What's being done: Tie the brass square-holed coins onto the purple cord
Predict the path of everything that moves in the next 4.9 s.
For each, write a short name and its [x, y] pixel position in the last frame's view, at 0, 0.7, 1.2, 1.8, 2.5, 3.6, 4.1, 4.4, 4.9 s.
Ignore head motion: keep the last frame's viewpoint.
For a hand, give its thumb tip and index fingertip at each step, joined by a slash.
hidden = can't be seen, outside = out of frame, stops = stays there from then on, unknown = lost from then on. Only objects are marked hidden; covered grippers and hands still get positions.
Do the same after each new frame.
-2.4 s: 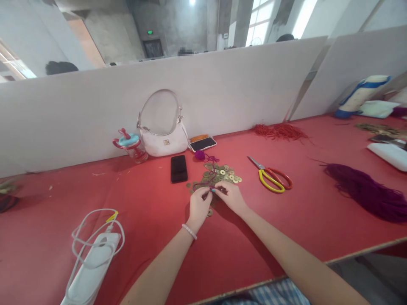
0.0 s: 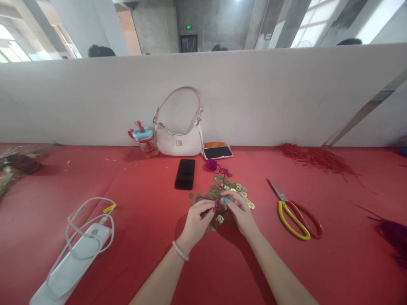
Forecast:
purple cord with tied brass coins: [218, 204] [214, 204] [212, 202] [210, 201] [209, 201] [213, 202] [214, 205] [215, 205] [220, 210]
left hand: [215, 209]/[221, 209] [211, 206]/[216, 204] [210, 204]/[214, 202] [208, 204]/[211, 200] [206, 202]/[209, 198] [210, 204]/[212, 202] [212, 205]/[214, 204] [212, 205]/[216, 204] [219, 213]/[224, 214]
right hand: [226, 198]/[223, 195] [219, 205]/[218, 200] [217, 205]/[215, 198] [223, 210]/[214, 200] [227, 212]/[215, 202] [225, 201]/[219, 197] [219, 204]/[217, 204] [222, 202]/[219, 201] [222, 201]/[220, 202]

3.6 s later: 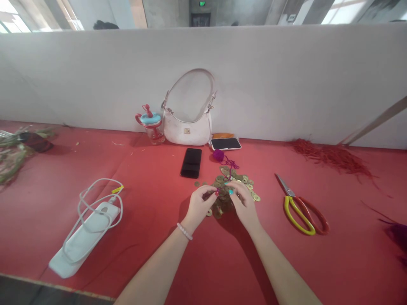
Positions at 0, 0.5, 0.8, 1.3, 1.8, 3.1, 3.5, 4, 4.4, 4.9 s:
purple cord with tied brass coins: [219, 191] [220, 194] [221, 195] [226, 200] [227, 200] [221, 196] [218, 194] stops
left hand: [216, 193]/[218, 192] [218, 194]/[220, 193] [219, 194]/[222, 194] [225, 202]/[230, 204] [226, 205]/[230, 207] [215, 199]/[220, 196] [215, 196]/[218, 192] [214, 196]/[217, 192] [213, 194]/[217, 191] [210, 195]/[215, 187]
right hand: [232, 192]/[226, 187] [225, 194]/[223, 194] [228, 192]/[225, 191] [229, 191]/[226, 192] [229, 191]/[227, 190] [228, 204]/[227, 208] [223, 198]/[221, 198] [220, 199]/[218, 198] [221, 199]/[217, 201] [221, 202]/[215, 193]

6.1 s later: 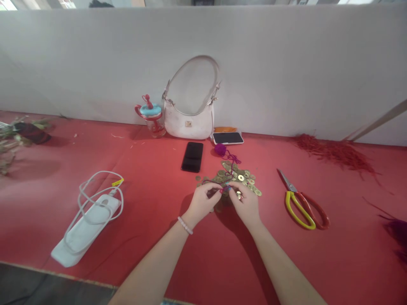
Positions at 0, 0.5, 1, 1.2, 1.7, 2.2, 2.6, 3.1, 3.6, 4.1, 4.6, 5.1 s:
left hand: [220, 192]/[223, 190] [215, 185]/[216, 183] [216, 192]/[221, 191] [218, 194]/[224, 192] [218, 191]/[223, 190] [217, 190]/[222, 186] [218, 191]/[222, 187] [219, 192]/[223, 187] [219, 192]/[222, 189] [219, 193]/[222, 187] [218, 192]/[223, 188] [217, 187]/[220, 186]
right hand: [231, 188]/[227, 186] [227, 192]/[221, 191] [226, 193]/[219, 191] [230, 190]/[222, 188] [228, 190]/[225, 190] [227, 190]/[224, 190] [227, 191]/[221, 189] [227, 190]/[222, 190] [228, 189]/[224, 189] [228, 193]/[220, 190] [227, 191]/[220, 188] [224, 193]/[222, 186]

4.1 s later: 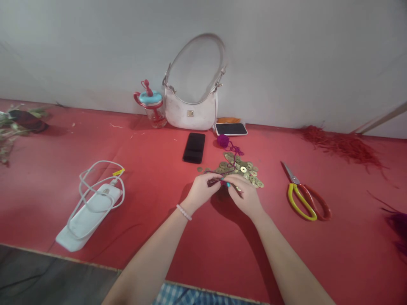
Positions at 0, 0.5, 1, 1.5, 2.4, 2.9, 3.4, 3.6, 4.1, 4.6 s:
purple cord with tied brass coins: [225, 183] [223, 181] [223, 178] [223, 178] [228, 183] [223, 177] [220, 173] [220, 174] [222, 177] [225, 178]
left hand: [221, 184]/[224, 178] [220, 183]/[225, 179] [219, 178]/[222, 177] [218, 177]/[221, 176] [226, 184]/[228, 186] [219, 178]/[223, 176] [213, 174]/[216, 172] [212, 175]/[217, 173] [216, 179]/[221, 176] [219, 180]/[225, 178]
right hand: [230, 184]/[222, 182] [229, 182]/[222, 179] [226, 184]/[224, 177] [230, 182]/[225, 178] [225, 186]/[229, 189] [226, 187]/[224, 182] [243, 181]/[239, 184] [239, 180]/[237, 176] [223, 185]/[221, 188] [224, 183]/[224, 188]

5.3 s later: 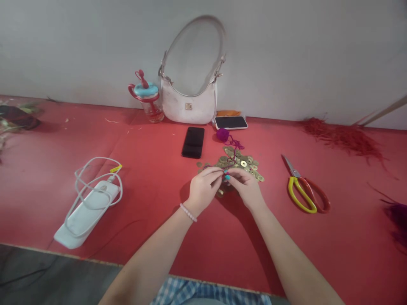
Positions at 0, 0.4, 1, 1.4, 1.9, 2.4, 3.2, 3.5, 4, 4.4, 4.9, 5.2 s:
purple cord with tied brass coins: [226, 173] [227, 175] [235, 180] [233, 182] [230, 178] [229, 175] [225, 173] [223, 172] [221, 172] stops
left hand: [221, 177]/[226, 174] [221, 177]/[228, 175] [230, 185]/[234, 186] [230, 184]/[234, 184] [227, 181]/[231, 181] [226, 179]/[230, 178] [221, 176]/[225, 172] [222, 175]/[224, 171] [220, 173]/[223, 169] stops
right hand: [226, 177]/[226, 173] [232, 175]/[234, 173] [253, 164]/[250, 165] [250, 166]/[249, 165] [239, 168]/[240, 167] [235, 170]/[234, 168] [230, 175]/[227, 172] [231, 175]/[226, 171] [233, 181]/[224, 170] [233, 185]/[221, 170] [232, 191]/[218, 167] [230, 191]/[218, 166]

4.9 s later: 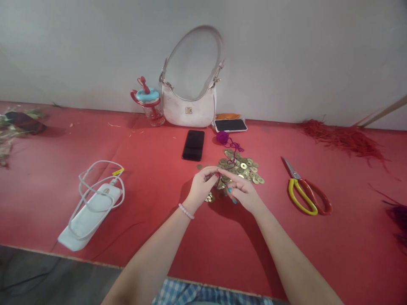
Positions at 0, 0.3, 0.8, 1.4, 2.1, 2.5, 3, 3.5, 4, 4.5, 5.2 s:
purple cord with tied brass coins: [219, 175] [219, 175] [223, 175] [225, 178] [225, 177] [227, 180] [231, 181] [229, 179] [225, 176] [222, 177] [220, 175]
left hand: [218, 175]/[222, 171] [218, 174]/[221, 170] [223, 177]/[224, 176] [222, 179]/[226, 178] [222, 177]/[225, 176] [226, 181]/[230, 181] [230, 186]/[235, 188] [225, 182]/[229, 182] [220, 180]/[224, 177] [218, 178]/[222, 175] [216, 175]/[219, 173]
right hand: [232, 193]/[218, 170] [230, 193]/[218, 168] [227, 179]/[221, 171] [228, 179]/[228, 176] [229, 177]/[229, 175] [231, 176]/[229, 175] [230, 175]/[230, 176] [234, 173]/[237, 169] [227, 182]/[225, 186] [228, 183]/[226, 185] [226, 184]/[221, 184]

